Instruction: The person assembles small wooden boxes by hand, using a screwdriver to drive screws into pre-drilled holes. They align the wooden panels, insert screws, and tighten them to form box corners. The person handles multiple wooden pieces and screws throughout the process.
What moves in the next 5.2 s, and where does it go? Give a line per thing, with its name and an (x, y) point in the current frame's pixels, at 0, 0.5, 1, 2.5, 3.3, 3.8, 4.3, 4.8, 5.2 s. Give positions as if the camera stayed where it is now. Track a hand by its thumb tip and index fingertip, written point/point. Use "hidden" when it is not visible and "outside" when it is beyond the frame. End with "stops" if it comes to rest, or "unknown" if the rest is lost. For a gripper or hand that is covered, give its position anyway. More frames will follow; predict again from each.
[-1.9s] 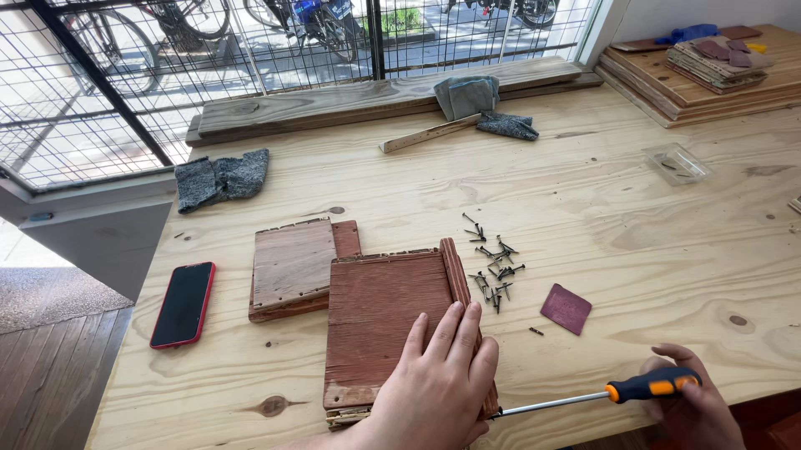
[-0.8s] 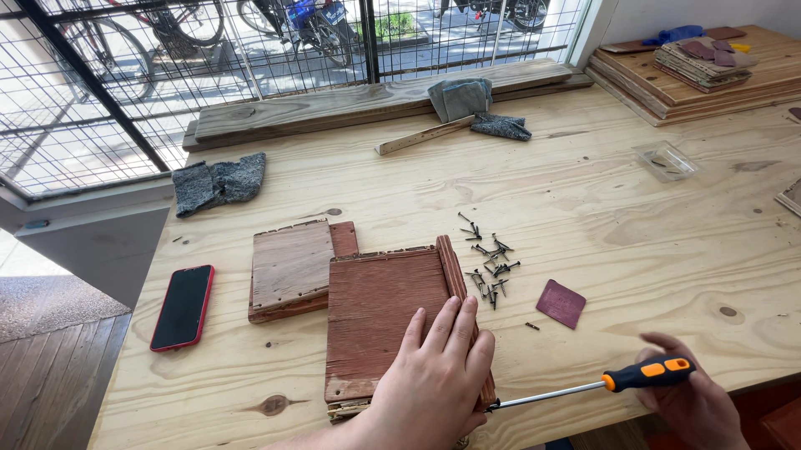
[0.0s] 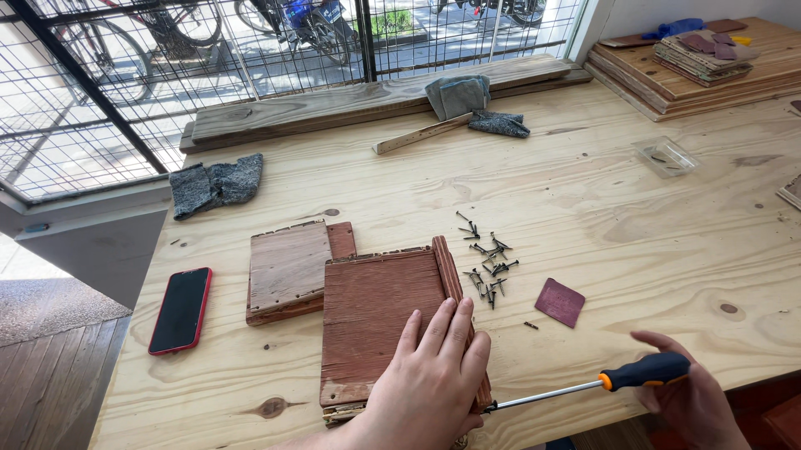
screwdriver with black and orange handle: (607, 381) (608, 382) (643, 299) (600, 288) stops
partly assembled plywood box: (384, 330) (383, 330) (376, 328) (356, 333) (358, 331) (359, 332) (358, 334) (361, 334) (346, 333)
dark metal screw: hidden hidden hidden (486, 403) (509, 296) stops
dark metal screw: (489, 408) (490, 408) (488, 398) (488, 398) (488, 398) (488, 398) (482, 402) (508, 325) (508, 325)
left hand: (473, 428)/(480, 339) (476, 427)/(480, 337) (479, 433)/(482, 334) (465, 421)/(473, 334) (466, 420)/(474, 332) (465, 420)/(473, 335) (467, 413)/(471, 335) (466, 417)/(475, 333) (477, 419)/(481, 320)
right hand: (683, 370)/(640, 336) (683, 374)/(649, 337) (694, 349)/(705, 330) (486, 413)/(501, 409) (490, 364)/(491, 365) (498, 386)/(495, 383) (478, 404)/(491, 424) (500, 332)/(506, 313) (462, 419)/(470, 336)

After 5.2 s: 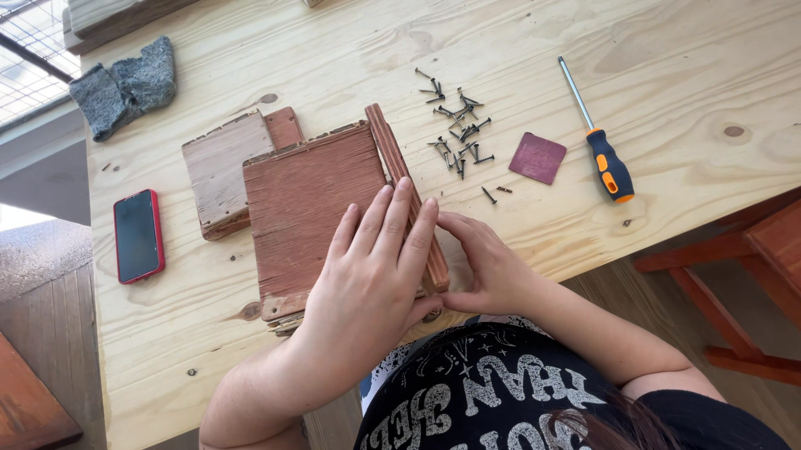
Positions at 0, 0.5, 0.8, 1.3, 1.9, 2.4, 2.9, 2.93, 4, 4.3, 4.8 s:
partly assembled plywood box: (320, 228) (315, 223) (330, 213) (348, 216) (352, 209) (350, 210) (349, 220) stops
reddish plywood panel: (409, 200) (468, 179) (477, 174) (409, 66) (345, 85) (336, 95) (338, 91) (337, 91) (341, 71) (346, 53) (260, 153)
pale square plywood panel: (227, 167) (227, 167) (227, 167) (227, 167) (227, 167) (227, 167) (227, 167) (227, 167) (220, 153) (217, 144) (53, 135)
left hand: (444, 300)/(433, 200) (446, 302)/(431, 204) (443, 330)/(428, 226) (429, 285)/(439, 237) (439, 293)/(440, 233) (446, 318)/(432, 231) (207, 137)/(152, 119) (220, 143)/(160, 132) (234, 162)/(159, 162) (200, 154)/(181, 173) outside/(10, 167)
right hand: (436, 297)/(437, 214) (459, 253)/(458, 221) (491, 223)/(502, 193) (447, 71)/(446, 44) (396, 80)/(403, 80) (435, 122)/(437, 118) (449, 126)/(447, 120) (448, 124)/(446, 119) (412, 98)/(411, 97) (405, 74)/(409, 79) (320, 95)/(326, 105)

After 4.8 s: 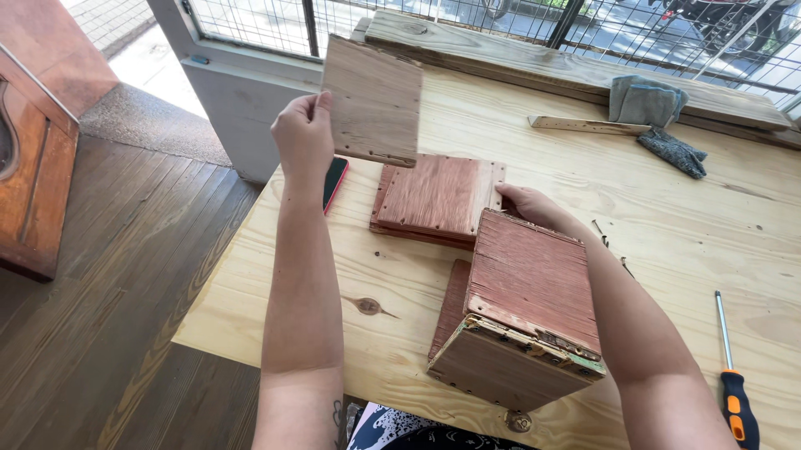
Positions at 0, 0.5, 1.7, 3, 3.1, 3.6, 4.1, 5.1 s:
screwdriver with black and orange handle: (731, 371) (731, 371) (769, 378) (754, 382) (751, 381) (760, 387) (733, 372) (691, 360)
partly assembled plywood box: (526, 304) (526, 304) (467, 291) (526, 345) (534, 358) (518, 334) (531, 336) (530, 366)
reddish plywood panel: (439, 195) (477, 202) stops
pale square plywood panel: (370, 103) (424, 179) (425, 191) stops
left hand: (326, 92)/(327, 100) (398, 156)/(382, 148) (394, 266)/(439, 227) (559, 381)/(536, 362) (585, 362)/(553, 329) (534, 292)/(527, 266) (526, 288)/(496, 265) (528, 302)/(506, 280)
right hand: (508, 188)/(505, 197) (514, 180)/(514, 192) (778, 422)/(794, 419) (782, 437)/(793, 431) (781, 436)/(792, 430) outside outside outside/(770, 355)

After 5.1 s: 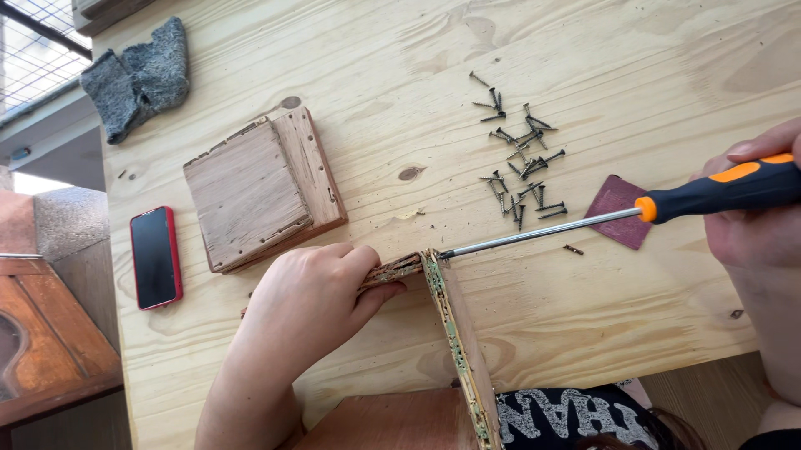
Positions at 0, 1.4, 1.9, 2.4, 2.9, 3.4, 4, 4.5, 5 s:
screwdriver with black and orange handle: (646, 209) (641, 204) (619, 190) (627, 182) (622, 179) (622, 182) (631, 181) (631, 176) (637, 178)
right hand: (791, 146)/(745, 162) (779, 137)/(734, 158) (790, 94)/(684, 142) (770, 104)/(713, 109) (760, 139)/(715, 100) (750, 129)/(700, 126) (778, 155)/(715, 108) (783, 155)/(716, 100) (799, 139)/(720, 100)

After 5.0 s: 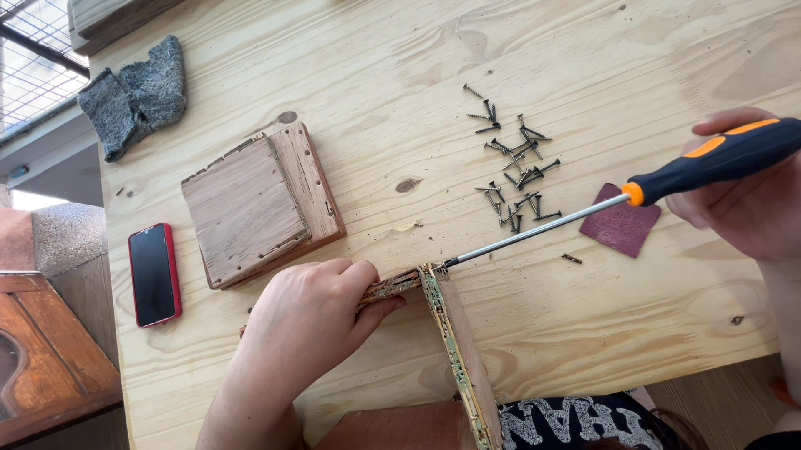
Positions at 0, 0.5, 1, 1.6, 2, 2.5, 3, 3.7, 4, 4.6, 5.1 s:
screwdriver with black and orange handle: (633, 194) (635, 193) (616, 206) (606, 208) (607, 208) (610, 201) (625, 205) (639, 182) (626, 193) (623, 201) (626, 204)
partly assembled plywood box: (449, 352) (451, 353) (449, 353) (449, 352) (450, 355) (451, 356) (459, 352) (460, 340) (465, 348) (461, 352) (458, 353)
dark metal screw: (444, 265) (446, 264) (444, 265) (441, 268) (443, 268) (444, 269) (459, 263) (478, 248) (457, 265) (446, 270) (446, 270)
left hand: (396, 302)/(352, 302) (394, 303)/(353, 302) (396, 302)/(353, 303) (396, 304)/(357, 303) (397, 304)/(356, 305) (400, 304)/(357, 305) (401, 303)/(360, 301) (411, 302)/(376, 293) (405, 305)/(370, 297) (402, 304)/(362, 301) (402, 306)/(360, 303)
right hand: (794, 156)/(713, 117) (780, 154)/(710, 127) (743, 130)/(684, 161) (729, 122)/(660, 165) (729, 147)/(666, 157) (719, 165)/(693, 133) (734, 128)/(673, 147) (703, 149)/(664, 123) (751, 145)/(691, 123) (746, 171)/(696, 128) (771, 152)/(708, 130)

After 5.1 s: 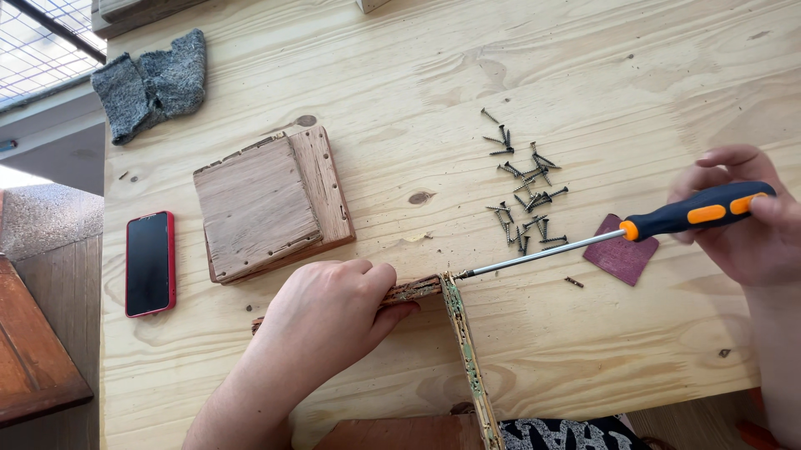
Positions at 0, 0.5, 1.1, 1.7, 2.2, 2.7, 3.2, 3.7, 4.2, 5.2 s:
screwdriver with black and orange handle: (628, 230) (628, 240) (624, 224) (633, 250) (629, 234) (599, 246) (600, 243) (615, 255) (562, 262) (600, 240)
right hand: (764, 192)/(708, 168) (740, 206)/(690, 188) (790, 227)/(703, 178) (712, 230)/(699, 192) (750, 198)/(706, 202) (705, 206)/(669, 212) (711, 225)/(688, 199) (758, 245)/(670, 201) (657, 276)/(645, 229) (694, 197)/(673, 206)

